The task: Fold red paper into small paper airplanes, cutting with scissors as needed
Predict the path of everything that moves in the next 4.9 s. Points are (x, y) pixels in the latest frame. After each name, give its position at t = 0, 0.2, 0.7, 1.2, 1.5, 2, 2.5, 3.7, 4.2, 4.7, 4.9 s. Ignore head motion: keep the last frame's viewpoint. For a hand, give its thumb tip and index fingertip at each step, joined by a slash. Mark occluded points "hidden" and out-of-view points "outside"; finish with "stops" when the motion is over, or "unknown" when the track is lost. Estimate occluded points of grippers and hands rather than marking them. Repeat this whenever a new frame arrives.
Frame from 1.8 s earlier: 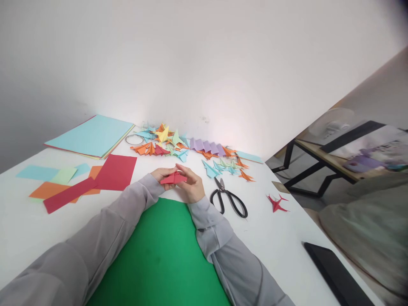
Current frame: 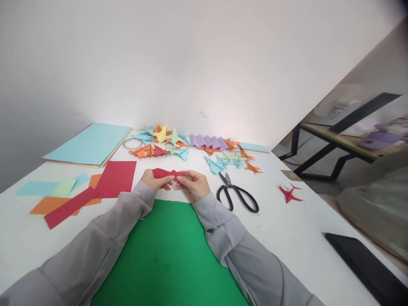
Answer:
folded red paper: (170, 173) (170, 173) (167, 174) (167, 174) (168, 174) (168, 175) (170, 177) (169, 180) (169, 183) (168, 185) (167, 189)
left hand: (177, 177)/(172, 180) (177, 176)/(173, 179) (177, 179)/(172, 179) (178, 179)/(174, 176) (179, 179)/(174, 178) (177, 178)/(175, 174) (179, 180)/(178, 175) (177, 181)/(178, 176) (178, 182)/(179, 178) (163, 164)/(172, 180) (171, 177)/(172, 188)

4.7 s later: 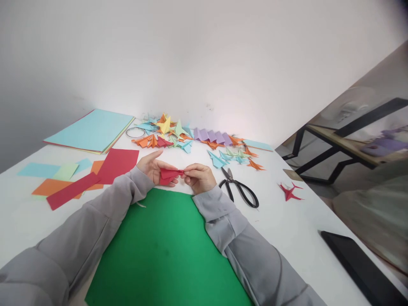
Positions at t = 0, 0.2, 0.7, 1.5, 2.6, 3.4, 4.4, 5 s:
folded red paper: (171, 175) (169, 179) (166, 185) (169, 181) (169, 177) (180, 170) (178, 170) (176, 173)
left hand: (167, 154)/(175, 170) (175, 167)/(175, 179) (180, 180)/(178, 183) (181, 177)/(176, 178) (181, 173)/(175, 174) (183, 175)/(181, 175) (183, 173)/(184, 169) (180, 163)/(179, 169)
right hand: (185, 173)/(185, 170) (183, 176)/(184, 173) (180, 180)/(179, 175) (183, 173)/(179, 172) (185, 167)/(180, 170) (182, 171)/(183, 171) (183, 172)/(183, 166) (184, 169)/(185, 168)

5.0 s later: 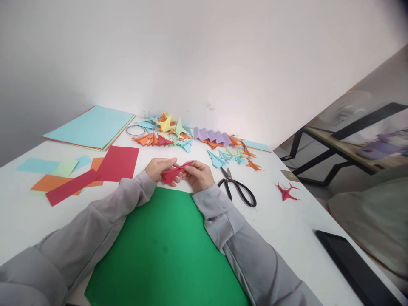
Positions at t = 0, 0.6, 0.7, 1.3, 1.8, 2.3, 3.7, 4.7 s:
folded red paper: (176, 172) (175, 171) (175, 172) (174, 168) (174, 168) (172, 168) (170, 180) (178, 170)
left hand: (181, 161)/(179, 168) (181, 170)/(180, 168) (181, 171)/(180, 169) (180, 169)/(178, 165) (179, 169)/(177, 165) (175, 168)/(176, 162) (184, 176)/(180, 181) (180, 174)/(181, 174)
right hand: (184, 167)/(185, 166) (182, 171)/(184, 168) (182, 171)/(184, 168) (185, 170)/(184, 166) (185, 169)/(181, 165) (188, 167)/(180, 164) (182, 176)/(182, 174) (180, 174)/(180, 169)

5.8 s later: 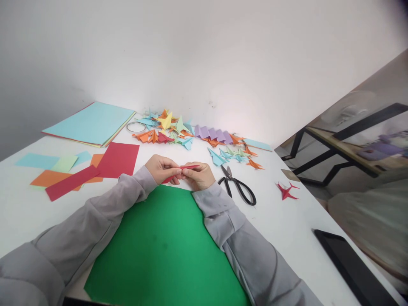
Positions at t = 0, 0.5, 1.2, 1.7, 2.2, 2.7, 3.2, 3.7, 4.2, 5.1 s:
right hand: (181, 171)/(181, 168) (182, 171)/(182, 169) (184, 166)/(185, 166) (185, 165)/(185, 167) (188, 160)/(185, 165) (193, 157)/(186, 163) (185, 166)/(184, 164) (183, 169)/(185, 168) (185, 168)/(187, 167) (182, 171)/(184, 167)

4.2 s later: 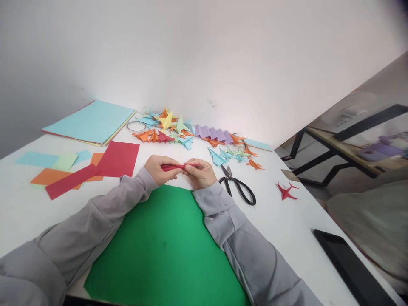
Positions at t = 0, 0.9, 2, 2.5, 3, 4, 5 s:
left hand: (183, 171)/(182, 168) (183, 170)/(182, 168) (181, 161)/(180, 167) (183, 168)/(181, 167) (182, 161)/(181, 164) (182, 168)/(180, 168) (180, 162)/(175, 160)

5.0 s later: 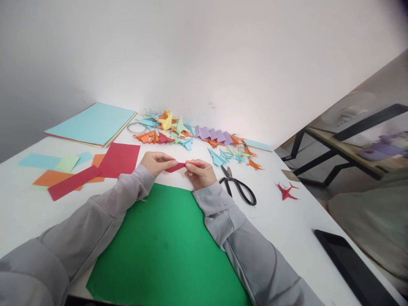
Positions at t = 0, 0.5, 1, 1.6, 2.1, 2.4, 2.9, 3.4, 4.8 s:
left hand: (180, 163)/(176, 161) (181, 171)/(178, 169) (185, 176)/(183, 174) (182, 171)/(180, 171) (185, 175)/(183, 172) (184, 173)/(183, 172) (183, 172)/(183, 171) (184, 170)/(183, 169) (183, 166)/(185, 166)
right hand: (185, 165)/(188, 162) (183, 166)/(184, 164) (181, 172)/(181, 169) (181, 168)/(184, 168) (182, 169)/(185, 170) (183, 168)/(185, 166) stops

